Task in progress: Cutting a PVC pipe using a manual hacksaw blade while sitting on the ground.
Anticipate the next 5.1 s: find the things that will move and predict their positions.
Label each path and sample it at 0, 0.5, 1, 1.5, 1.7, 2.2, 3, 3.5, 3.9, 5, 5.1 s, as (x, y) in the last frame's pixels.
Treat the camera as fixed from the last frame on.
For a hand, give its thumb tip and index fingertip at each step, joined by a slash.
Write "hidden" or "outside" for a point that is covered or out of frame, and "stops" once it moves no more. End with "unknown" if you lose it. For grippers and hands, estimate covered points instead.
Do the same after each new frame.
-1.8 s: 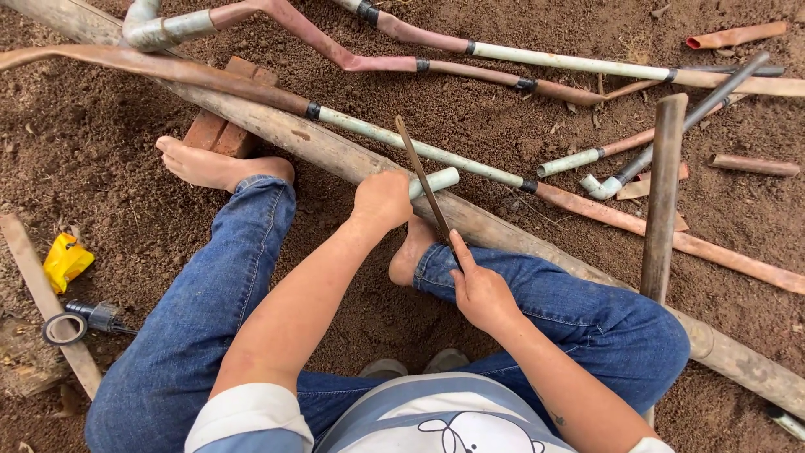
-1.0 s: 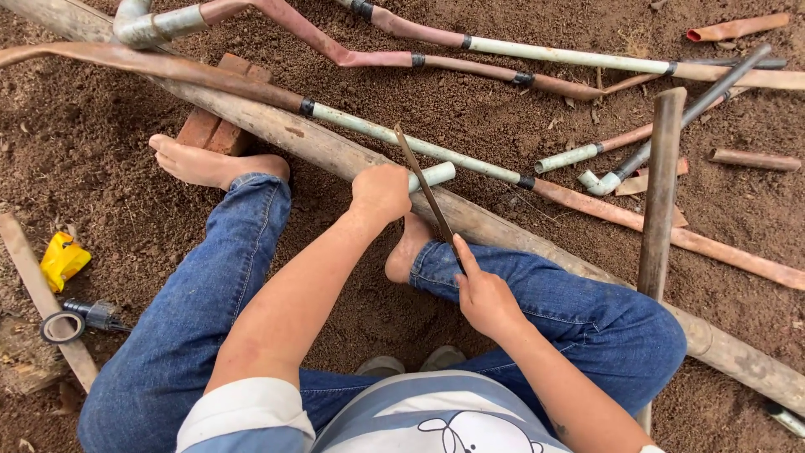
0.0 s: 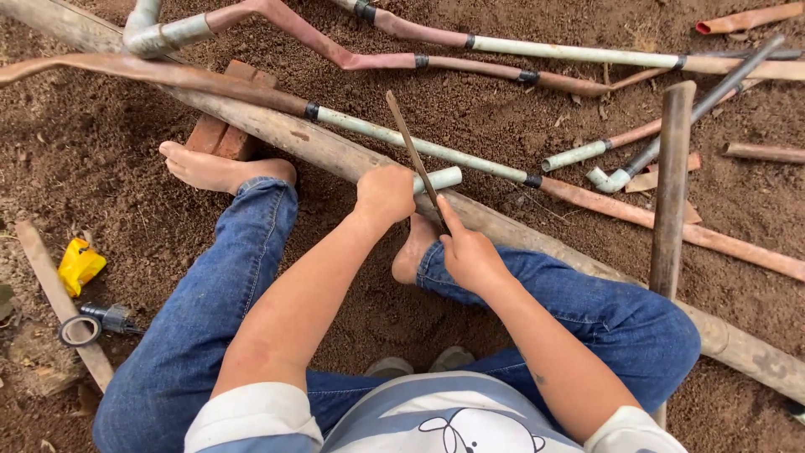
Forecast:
hacksaw blade: (416, 160) (415, 159) (417, 155) (418, 156) (432, 188) (435, 190) (428, 160) (420, 161) (418, 156) (426, 180) (434, 193)
right hand: (449, 235)/(442, 199) (449, 232)/(443, 196) (449, 229)/(444, 193) (450, 227)/(445, 191) (465, 265)/(459, 226) (470, 268)/(464, 230) (454, 244)/(451, 202) (449, 243)/(445, 204) (448, 234)/(444, 196) (458, 273)/(453, 227) (467, 287)/(463, 242)

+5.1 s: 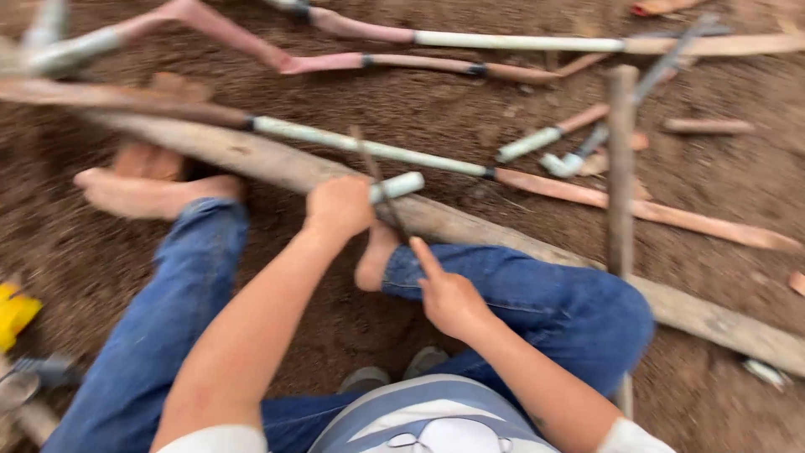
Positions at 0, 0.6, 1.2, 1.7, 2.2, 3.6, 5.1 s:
short pale blue PVC pipe: (389, 189) (380, 192) (382, 196) (390, 196) (390, 197) (367, 188) (366, 181)
hacksaw blade: (384, 193) (370, 174) (374, 174) (393, 204) (413, 184) (379, 195) (370, 194)
left hand: (357, 199)/(355, 200) (354, 212)/(345, 200) (354, 213)/(349, 206) (370, 218)/(365, 207) (380, 213)/(374, 193) (353, 214)/(341, 202) (339, 201)/(332, 201)
right hand: (426, 283)/(418, 239) (414, 258)/(404, 220) (411, 259)/(403, 219) (444, 282)/(436, 237) (442, 268)/(443, 240) (428, 272)/(420, 239) (424, 272)/(411, 236)

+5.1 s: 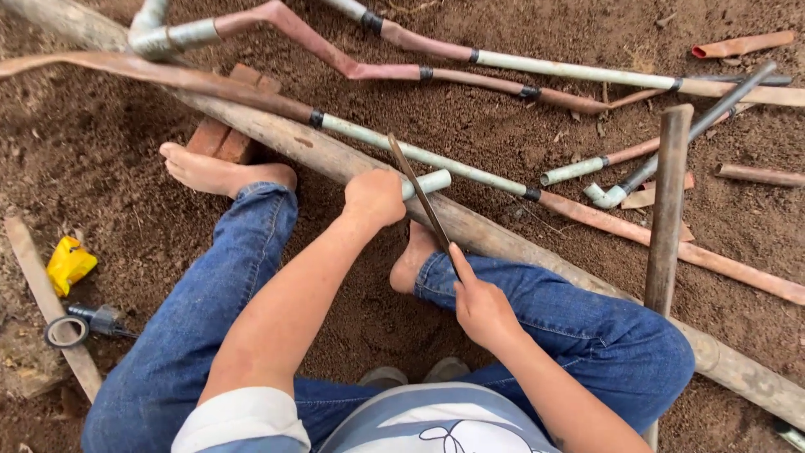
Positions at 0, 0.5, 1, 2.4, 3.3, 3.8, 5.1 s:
hacksaw blade: (421, 199) (419, 196) (413, 181) (420, 200) (417, 198) (420, 203) (407, 174)
right hand: (463, 282)/(455, 246) (455, 281)/(450, 243) (444, 273)/(445, 232) (449, 295)/(452, 247) (447, 295)/(447, 246) (447, 296)/(448, 247) (434, 263)/(435, 218)

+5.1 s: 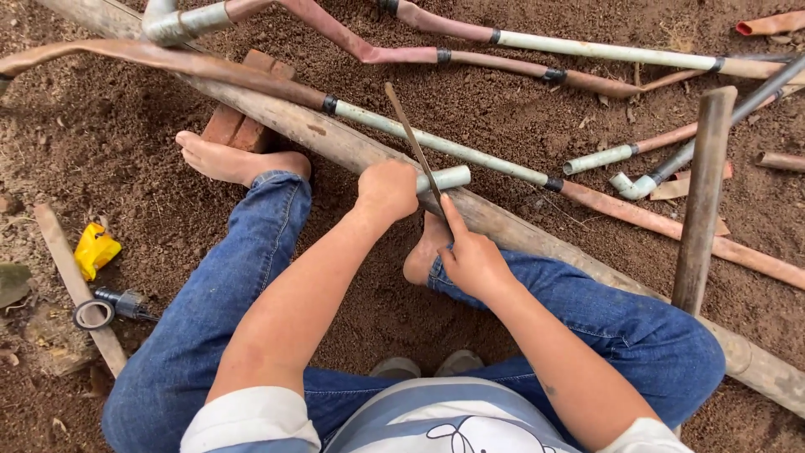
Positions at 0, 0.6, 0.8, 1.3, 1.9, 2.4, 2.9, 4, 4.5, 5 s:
short pale blue PVC pipe: (435, 181) (437, 181) (438, 181) (440, 180) (438, 182) (434, 173) (422, 168) (433, 175) (436, 173) (436, 166)
hacksaw blade: (419, 154) (423, 159) (436, 185) (437, 183) (430, 176) (426, 170) (420, 166) (428, 164) stops
left hand: (401, 187)/(396, 189) (403, 187)/(398, 193) (407, 187)/(399, 192) (406, 188)/(401, 191) (407, 194)/(401, 194) (422, 179)/(410, 182) (414, 182)/(403, 165) (414, 194)/(412, 171) (426, 190)/(407, 180) (410, 186)/(403, 169)
right hand: (447, 245)/(449, 199) (451, 254)/(451, 205) (465, 287)/(468, 235) (466, 282)/(467, 230) (463, 277)/(464, 225) (462, 263)/(464, 217) (459, 262)/(460, 216) (455, 261)/(461, 211) (458, 262)/(466, 212) (462, 266)/(469, 212)

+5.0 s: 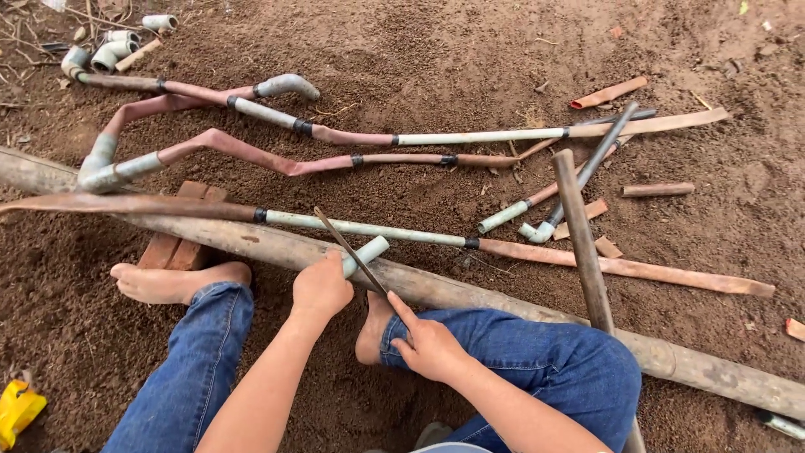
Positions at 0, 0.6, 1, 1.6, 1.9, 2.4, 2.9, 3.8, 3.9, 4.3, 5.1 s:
hacksaw blade: (355, 257) (360, 265) (363, 267) (364, 268) (367, 267) (353, 251) (361, 260) (363, 266) (363, 271) (361, 274) (370, 277)
right hand: (399, 343)/(394, 292) (408, 343)/(400, 299) (413, 347)/(405, 302) (409, 352)/(403, 302) (410, 346)/(403, 300) (400, 321)/(386, 288) (407, 338)/(399, 295) (411, 339)/(400, 301) (410, 341)/(399, 304) (406, 342)/(396, 304) (412, 363)/(402, 308)

